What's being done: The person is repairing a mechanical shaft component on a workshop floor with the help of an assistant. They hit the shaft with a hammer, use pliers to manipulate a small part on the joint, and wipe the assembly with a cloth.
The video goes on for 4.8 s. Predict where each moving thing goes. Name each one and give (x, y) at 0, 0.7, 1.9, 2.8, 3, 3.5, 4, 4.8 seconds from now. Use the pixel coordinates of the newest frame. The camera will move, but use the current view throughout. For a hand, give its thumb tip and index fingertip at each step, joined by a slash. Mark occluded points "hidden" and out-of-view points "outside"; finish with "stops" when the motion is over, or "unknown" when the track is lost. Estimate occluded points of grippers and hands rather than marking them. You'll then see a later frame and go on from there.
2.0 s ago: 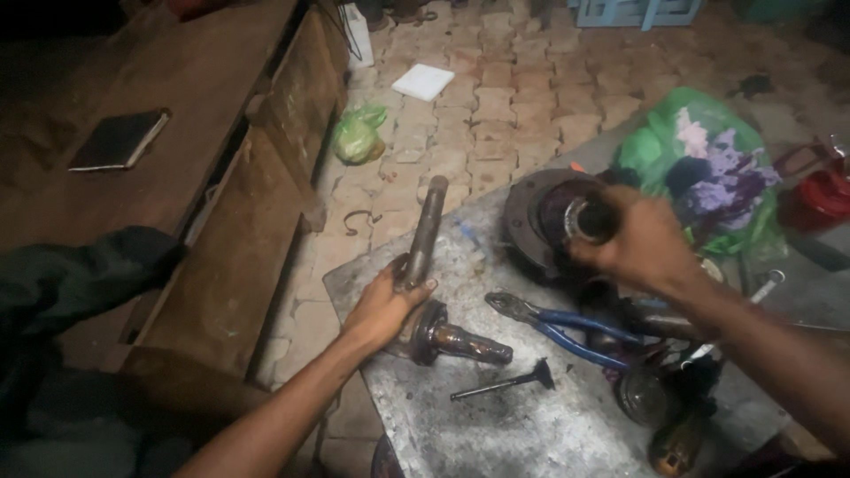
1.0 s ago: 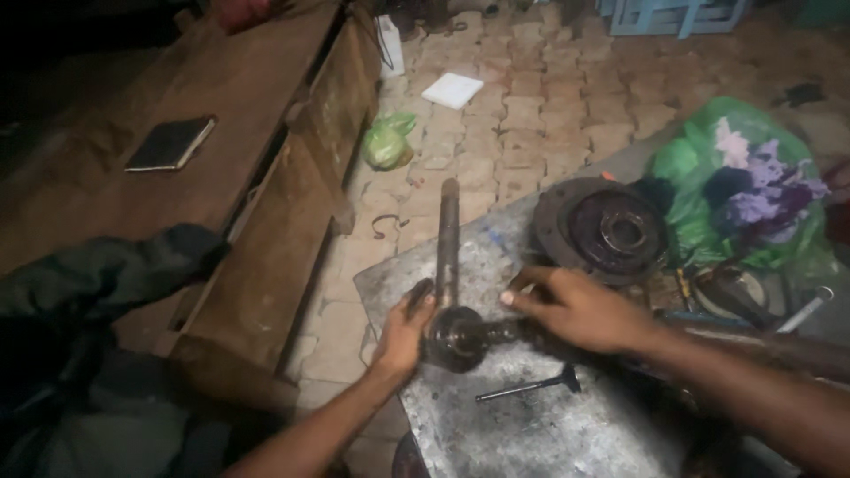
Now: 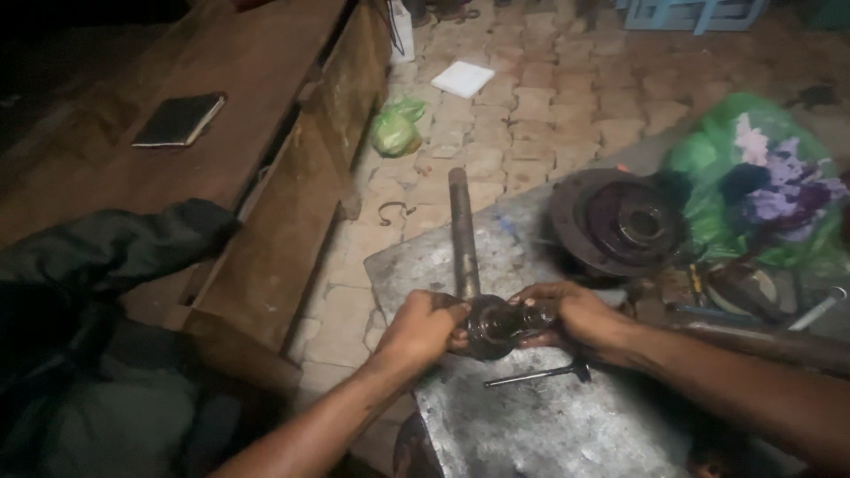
greasy ring bearing: (493, 324) (491, 328) (574, 265) (624, 217) (628, 216) (638, 217) stops
dark navy rag: (672, 187) (672, 187) (672, 187) (672, 187) (672, 187) (672, 187) (672, 187) (702, 168)
left hand: (464, 308)/(466, 327) (463, 304)/(467, 322) (542, 253)/(539, 240) (454, 212)/(446, 203) (453, 214)/(443, 202) (423, 193)/(421, 193) (431, 207)/(423, 198) (377, 174)/(462, 182)
right hand: (528, 305)/(510, 308) (531, 310)/(513, 314) (567, 316)/(578, 209) (621, 248)/(641, 195) (616, 247)/(645, 185) (846, 202)/outside (747, 241)/(769, 188) (746, 152)/(757, 137)

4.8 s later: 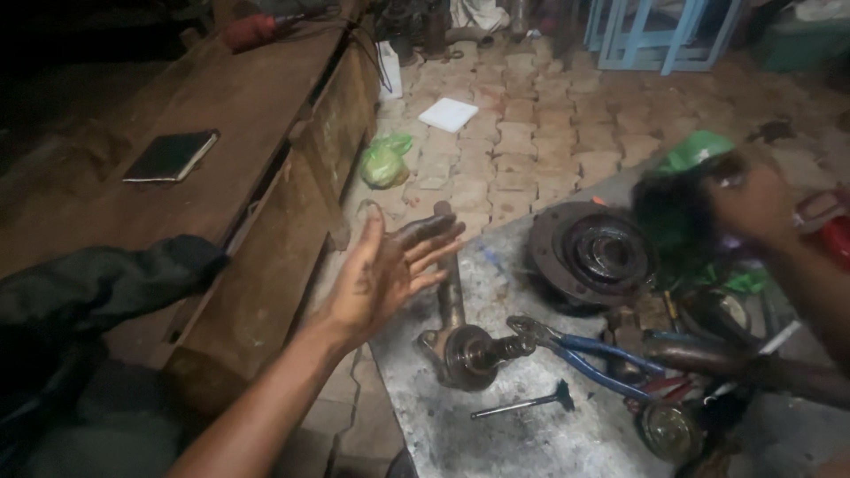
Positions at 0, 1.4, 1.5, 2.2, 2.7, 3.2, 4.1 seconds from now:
dark navy rag: (675, 203) (499, 240) (464, 285) (515, 195) (470, 225) (505, 198) (578, 177)
left hand: (368, 213)/(449, 218) (529, 345)/(520, 242) (531, 317)/(532, 225) (504, 220)/(509, 217) (460, 159)/(481, 206) (501, 196)/(480, 153) (624, 233)/(555, 120)
right hand: (714, 188)/(723, 173) (510, 240)/(508, 217) (477, 305)/(473, 264) (522, 236)/(558, 148) (475, 285)/(487, 171) (478, 276)/(476, 219) (525, 202)/(472, 160)

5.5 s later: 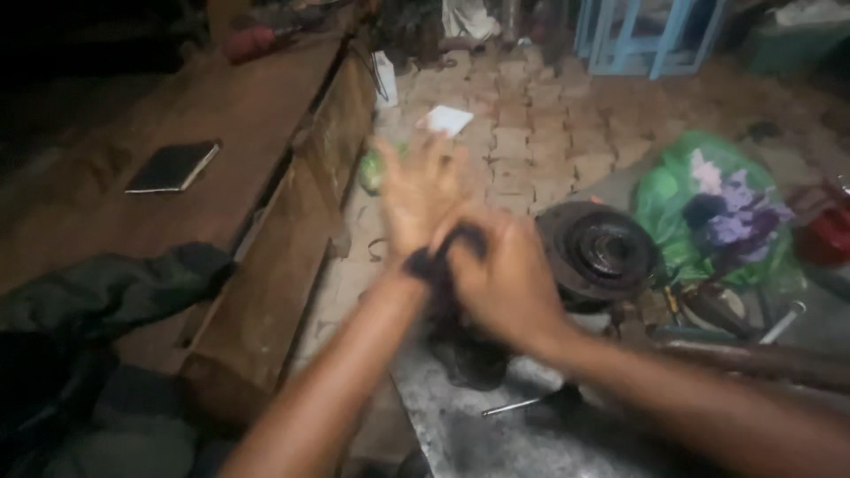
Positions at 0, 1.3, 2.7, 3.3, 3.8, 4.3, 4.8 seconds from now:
dark navy rag: (445, 263) (496, 179) (455, 180) (485, 183) (420, 186) (425, 204) (539, 131)
left hand: (384, 144)/(444, 124) (511, 179)/(515, 161) (466, 191)/(463, 158) (482, 192)/(446, 151) (420, 159)/(443, 176) (383, 143)/(418, 172) (442, 177)/(484, 167)
right hand: (466, 250)/(448, 249) (560, 126)/(508, 77) (537, 157)/(444, 143) (473, 215)/(471, 153) (482, 268)/(450, 217) (442, 327)/(438, 305) (554, 148)/(529, 108)

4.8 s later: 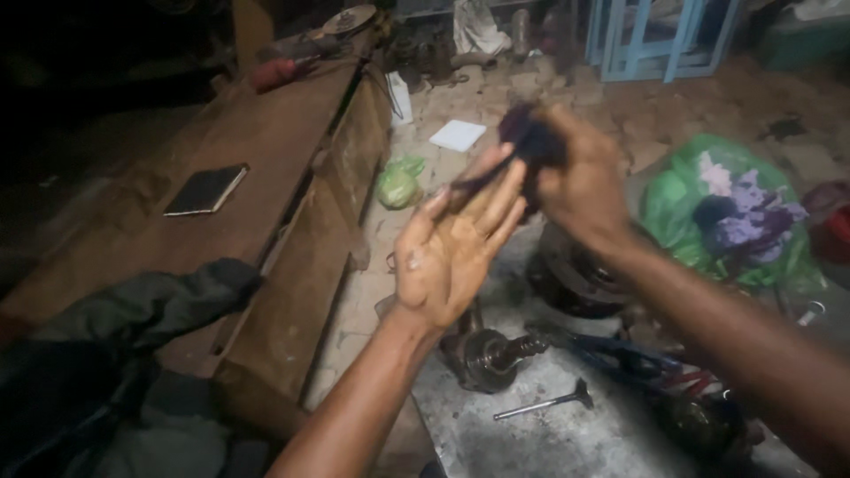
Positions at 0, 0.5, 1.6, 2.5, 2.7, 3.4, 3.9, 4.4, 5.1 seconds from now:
dark navy rag: (534, 146) (408, 326) (447, 214) (569, 147) (546, 127) (495, 251) (557, 138) (450, 228) (492, 252)
left hand: (443, 192)/(481, 181) (402, 180)/(482, 169) (412, 200)/(496, 213) (540, 308)/(543, 211) (502, 308)/(526, 238) (469, 186)/(461, 191) (482, 201)/(516, 177) (418, 175)/(453, 196) (457, 185)/(506, 228)
right hand: (548, 161)/(523, 125) (436, 328)/(440, 313) (450, 291)/(437, 242) (596, 67)/(574, 97) (542, 157)/(547, 118) (477, 256)/(462, 248) (566, 162)/(542, 94) (497, 236)/(474, 173) (485, 278)/(508, 232)

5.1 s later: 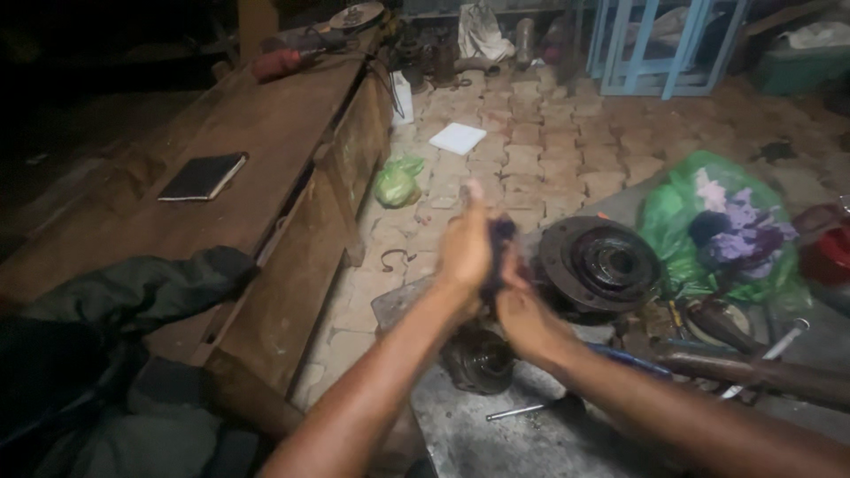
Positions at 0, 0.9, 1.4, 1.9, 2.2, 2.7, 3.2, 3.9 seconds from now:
dark navy rag: (497, 252) (511, 220) (568, 160) (666, 247) (674, 304) (621, 291) (477, 212) (438, 203)
maroon rag strip: hidden hidden hidden hidden hidden (632, 349) (517, 244) (500, 229)
left hand: (468, 183)/(512, 229) (420, 189)/(532, 169) (405, 202)/(526, 185) (444, 255)/(449, 259) (481, 266)/(473, 265) (508, 277)/(505, 261) (461, 196)/(467, 206) (429, 207)/(417, 194)
right hand: (488, 277)/(512, 234) (505, 222)/(501, 149) (561, 185)/(554, 128) (690, 280)/(670, 243) (684, 330)/(665, 287) (629, 292)/(624, 268) (537, 277)/(525, 284) (550, 223)/(549, 263)

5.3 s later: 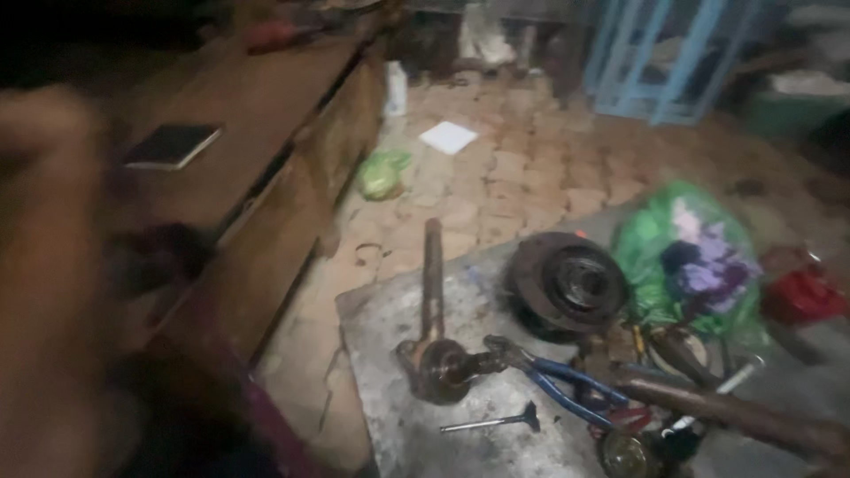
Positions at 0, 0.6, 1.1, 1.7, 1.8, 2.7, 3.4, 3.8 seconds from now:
steel spindle shaft with stub axle: (433, 335) (433, 335) (433, 335) (433, 335) (433, 335) (433, 335) (433, 335) (463, 316)
dark navy rag: (153, 259) (299, 177) (596, 331) hidden hidden hidden hidden hidden
maroon rag strip: (246, 392) outside (807, 244) (765, 219) (754, 220) (505, 229) (623, 211) (695, 222)
left hand: (210, 158)/(211, 167) (290, 157)/(301, 162) (594, 348)/(595, 332) outside/(621, 475) outside/(625, 468) (488, 185)/(506, 233) (422, 212)/(420, 220) (453, 204)/(445, 216)
right hand: (374, 404)/(399, 413) (849, 166)/(804, 185) (829, 200)/(824, 236) (744, 245)/(739, 200) (734, 245)/(731, 197) (519, 341)/(493, 251) (639, 208)/(649, 205) (715, 217)/(723, 214)

